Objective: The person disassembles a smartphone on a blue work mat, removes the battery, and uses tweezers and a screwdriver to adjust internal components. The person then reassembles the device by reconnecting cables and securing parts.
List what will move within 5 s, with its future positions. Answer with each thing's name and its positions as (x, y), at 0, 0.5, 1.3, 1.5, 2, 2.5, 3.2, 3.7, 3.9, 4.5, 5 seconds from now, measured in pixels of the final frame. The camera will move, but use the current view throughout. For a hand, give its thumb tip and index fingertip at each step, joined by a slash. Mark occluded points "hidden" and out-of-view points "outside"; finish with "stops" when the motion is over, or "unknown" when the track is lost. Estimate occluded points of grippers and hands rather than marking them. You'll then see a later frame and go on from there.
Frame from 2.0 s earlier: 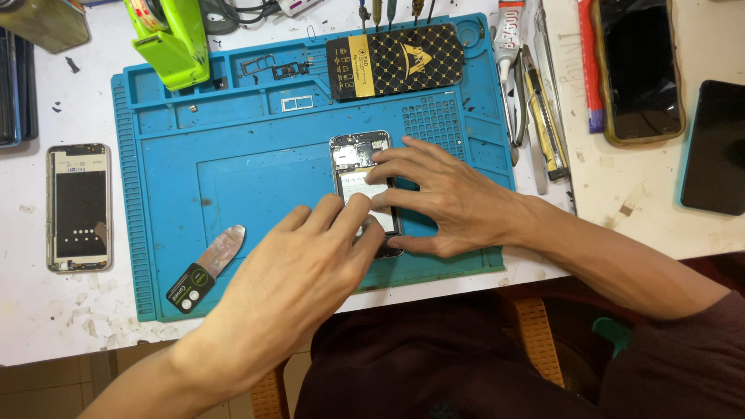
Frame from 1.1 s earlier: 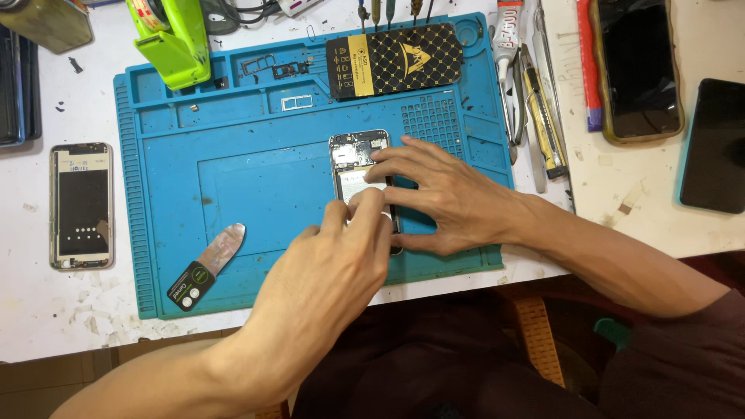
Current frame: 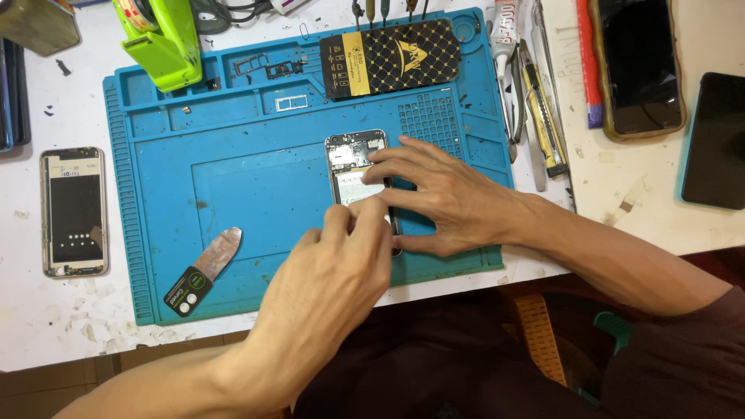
small grey precision screwdriver: hidden hidden (358, 195) (345, 176) (351, 181) (351, 180) (339, 170) stops
left hand: (356, 235)/(364, 236) (405, 244)/(337, 228) (356, 197)/(330, 188) (347, 182)/(329, 174) (345, 180)/(325, 196) (345, 178)/(329, 189) (333, 167)/(313, 181) (332, 168)/(311, 189) (330, 170)/(309, 191) (332, 169)/(311, 190) (343, 176)/(315, 174)
right hand: (388, 238)/(377, 207) (386, 254)/(368, 204) (378, 216)/(377, 195) (384, 195)/(379, 181) (381, 182)/(372, 176) (386, 164)/(373, 166) (386, 155)/(373, 154) (388, 161)/(380, 158) (389, 159)/(383, 158) (389, 159)/(385, 158) (388, 170)/(390, 164)

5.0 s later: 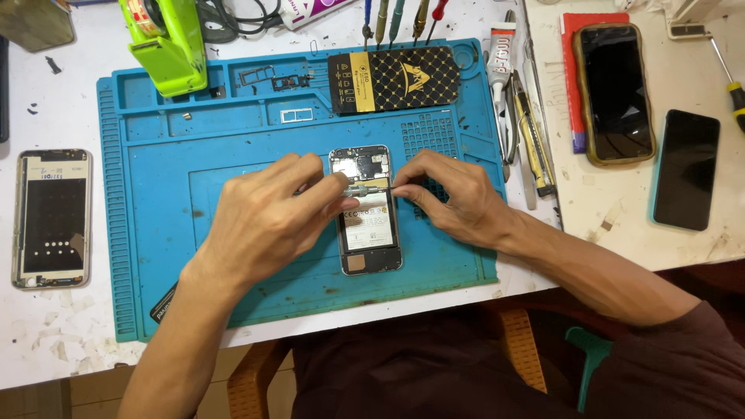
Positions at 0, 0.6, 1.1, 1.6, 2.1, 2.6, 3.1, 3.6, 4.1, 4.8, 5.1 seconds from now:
left hand: (356, 196)/(329, 193) (354, 194)/(330, 192) (353, 192)/(325, 200) (359, 200)/(332, 203) (356, 202)/(331, 206) (355, 204)/(330, 205) (354, 203)/(333, 202) (336, 192)/(316, 196) (337, 275)/(299, 289) (336, 266)/(307, 279) (298, 275)/(327, 266)
right hand: (396, 191)/(397, 186) (397, 186)/(401, 183) (385, 213)/(387, 177) (386, 210)/(383, 189) (387, 209)/(381, 193) (388, 204)/(380, 195) (388, 203)/(382, 193) (387, 214)/(381, 172) (385, 274)/(374, 236) stops

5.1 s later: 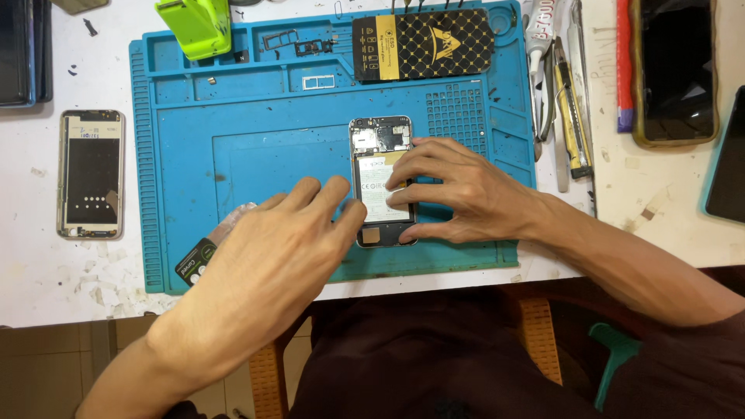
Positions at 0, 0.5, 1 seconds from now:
left hand: (310, 237)/(339, 230) (343, 239)/(360, 234) (330, 250)/(357, 238)

